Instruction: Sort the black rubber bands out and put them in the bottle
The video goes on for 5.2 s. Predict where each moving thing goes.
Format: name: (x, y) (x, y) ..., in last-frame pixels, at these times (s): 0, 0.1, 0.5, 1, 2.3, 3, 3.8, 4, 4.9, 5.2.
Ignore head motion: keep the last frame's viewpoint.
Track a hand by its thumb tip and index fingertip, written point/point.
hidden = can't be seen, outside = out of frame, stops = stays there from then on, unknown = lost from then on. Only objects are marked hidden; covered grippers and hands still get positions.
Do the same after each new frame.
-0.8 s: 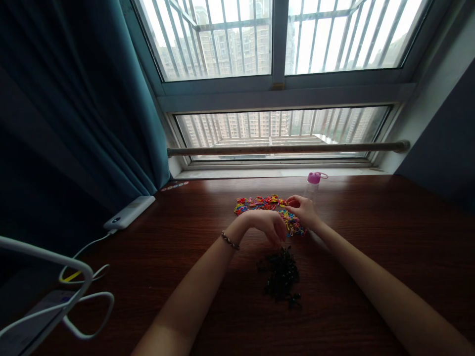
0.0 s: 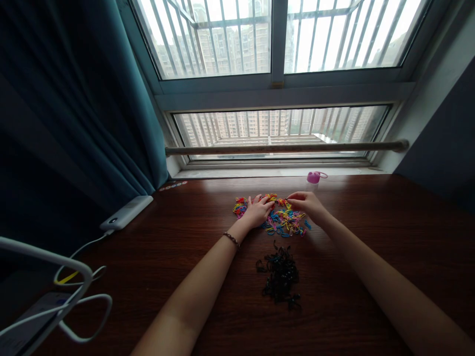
left hand: (272, 209)/(277, 203) (272, 208)/(276, 203) (272, 209)/(277, 205) (267, 198)/(269, 195) (280, 248)/(282, 249) (264, 208)/(265, 199) (245, 201)/(245, 198) (253, 207)/(252, 200) (247, 202)/(252, 198) (243, 195)/(249, 194)
right hand: (287, 201)/(287, 201) (287, 207)/(285, 207) (286, 233)/(280, 233) (288, 202)/(287, 205) (292, 206)/(290, 204) (275, 219)/(267, 215) (277, 222)/(273, 216) (283, 213)/(278, 212) (275, 206)/(272, 206) (264, 205)/(261, 198)

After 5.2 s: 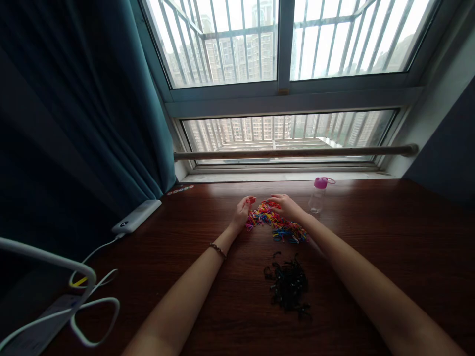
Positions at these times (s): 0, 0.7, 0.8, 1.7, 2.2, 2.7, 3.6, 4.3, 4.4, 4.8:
left hand: (249, 200)/(255, 199) (255, 210)/(258, 206) (255, 211)/(259, 205) (251, 212)/(254, 216) (261, 215)/(264, 209) (277, 230)/(281, 229) (267, 224)/(273, 221) (270, 233)/(277, 233) stops
right hand: (270, 210)/(268, 202) (299, 214)/(299, 215) (302, 219)/(303, 221) (284, 224)/(280, 225) (304, 227)/(309, 226) (295, 213)/(291, 211) (290, 215)/(287, 223) (336, 191)/(336, 188) (327, 190)/(342, 177) (313, 193)/(332, 177)

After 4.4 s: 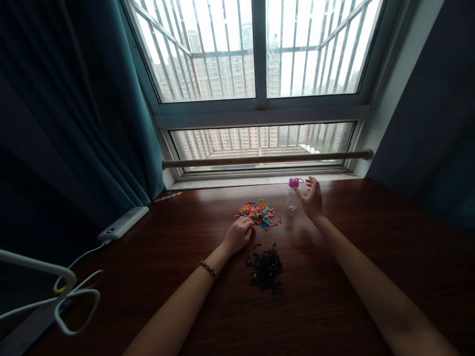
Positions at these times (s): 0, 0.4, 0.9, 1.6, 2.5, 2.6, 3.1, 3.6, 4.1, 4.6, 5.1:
clear plastic bottle: (292, 199) (294, 198) (297, 222) (303, 233) (308, 223) stops
pink bottle cap with loop: (294, 183) (296, 181) (300, 201) (304, 210) (336, 225) (330, 228) (336, 226) stops
left hand: (251, 228)/(257, 228) (252, 227)/(257, 227) (301, 232)/(294, 215) (309, 240)/(305, 224) (311, 231)/(309, 219) (311, 232)/(308, 218) (295, 238)/(293, 223) (257, 260)/(254, 247) (264, 282)/(266, 266) (264, 270)/(265, 272) (274, 263)/(267, 260)
right hand: (297, 189)/(309, 178) (288, 193)/(304, 179) (293, 221)/(301, 197) (299, 219)/(298, 205) (338, 222)/(332, 217) (333, 225)/(332, 222) (337, 227)/(336, 220) (342, 229)/(347, 216) (275, 287)/(270, 263) (281, 267)/(278, 268) (306, 216)/(302, 211)

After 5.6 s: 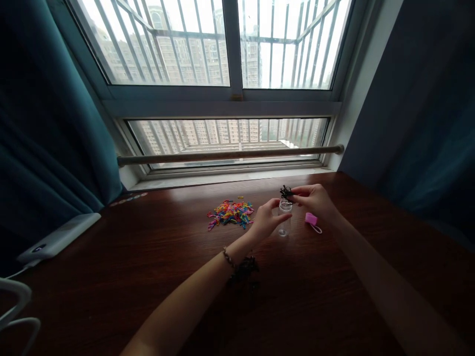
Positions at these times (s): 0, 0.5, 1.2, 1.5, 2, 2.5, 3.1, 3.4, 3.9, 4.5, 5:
clear plastic bottle: (284, 219) (279, 216) (284, 219) (283, 219) (284, 219) (280, 225) (279, 228) (279, 228) (278, 230) (269, 245) (272, 244)
clump of black rubber bands: (286, 194) (286, 208) (286, 216) (284, 216) (285, 233) (281, 239) (282, 243) (282, 243) (281, 245) (274, 259) (276, 258)
small bunch of black rubber bands: hidden hidden hidden hidden hidden hidden hidden hidden (246, 246) (269, 211) (271, 216)
left hand: (292, 216)/(285, 202) (287, 221)/(284, 206) (293, 225)/(289, 208) (293, 223)/(288, 207) (288, 212)/(287, 199) (254, 247)/(254, 249) (245, 281)/(233, 271) (249, 274)/(248, 270) (245, 249)/(249, 249) (272, 215)/(272, 211) (273, 220)/(274, 217)
right hand: (289, 197)/(286, 193) (289, 208)/(286, 209) (289, 213)/(290, 218) (291, 209)/(292, 210) (289, 219)/(284, 205) (280, 228)/(283, 218) (279, 233)/(280, 221) (280, 233)/(280, 222) (278, 235)/(278, 223) (270, 249)/(267, 233) (274, 251)/(268, 233)

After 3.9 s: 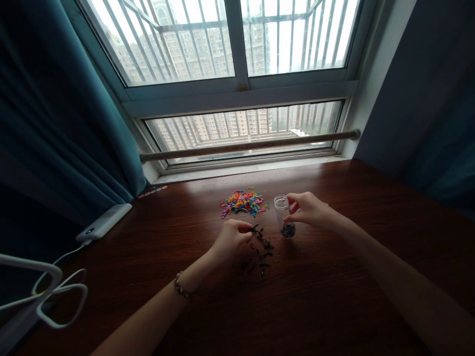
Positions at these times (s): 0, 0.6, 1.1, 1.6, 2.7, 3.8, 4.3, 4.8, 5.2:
clear plastic bottle: (285, 217) (276, 230) (278, 229) (281, 226) (284, 215) (292, 211) stops
clump of black rubber bands: (288, 230) (281, 242) (283, 242) (284, 238) hidden hidden hidden hidden hidden
small bunch of black rubber bands: (255, 231) (275, 198) (276, 203) (275, 208) hidden hidden hidden hidden hidden
left hand: (254, 234)/(258, 234) (278, 202)/(278, 198) (278, 206)/(280, 204) (276, 207)/(281, 211) (271, 200)/(275, 201) (248, 236)/(248, 238) (246, 250)/(252, 252) (249, 282)/(250, 246) (253, 266)/(252, 261)
right hand: (285, 222)/(285, 211) (277, 233)/(274, 219) (280, 235)/(275, 219) (283, 231)/(275, 215) (287, 221)/(285, 208) (293, 210)/(292, 182) (259, 245)/(251, 241) (259, 266)/(258, 251) (259, 270)/(252, 260)

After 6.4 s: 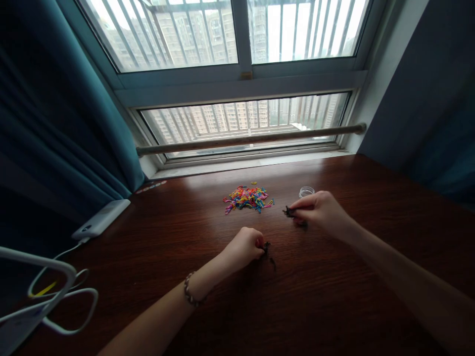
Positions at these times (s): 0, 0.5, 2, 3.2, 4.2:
pile of black rubber bands: (267, 251) (268, 251) (267, 250) (265, 249) (271, 235)
small bunch of black rubber bands: (289, 212) (306, 186) hidden hidden hidden
left hand: (261, 252)/(263, 252) (260, 252)/(262, 251) (261, 252)/(264, 251) (259, 251)/(263, 252) (273, 236)/(274, 234)
right hand: (294, 214)/(287, 212) (306, 189)/(305, 189) (275, 255)/(272, 244) (272, 250)/(266, 248) (275, 237)/(275, 234)

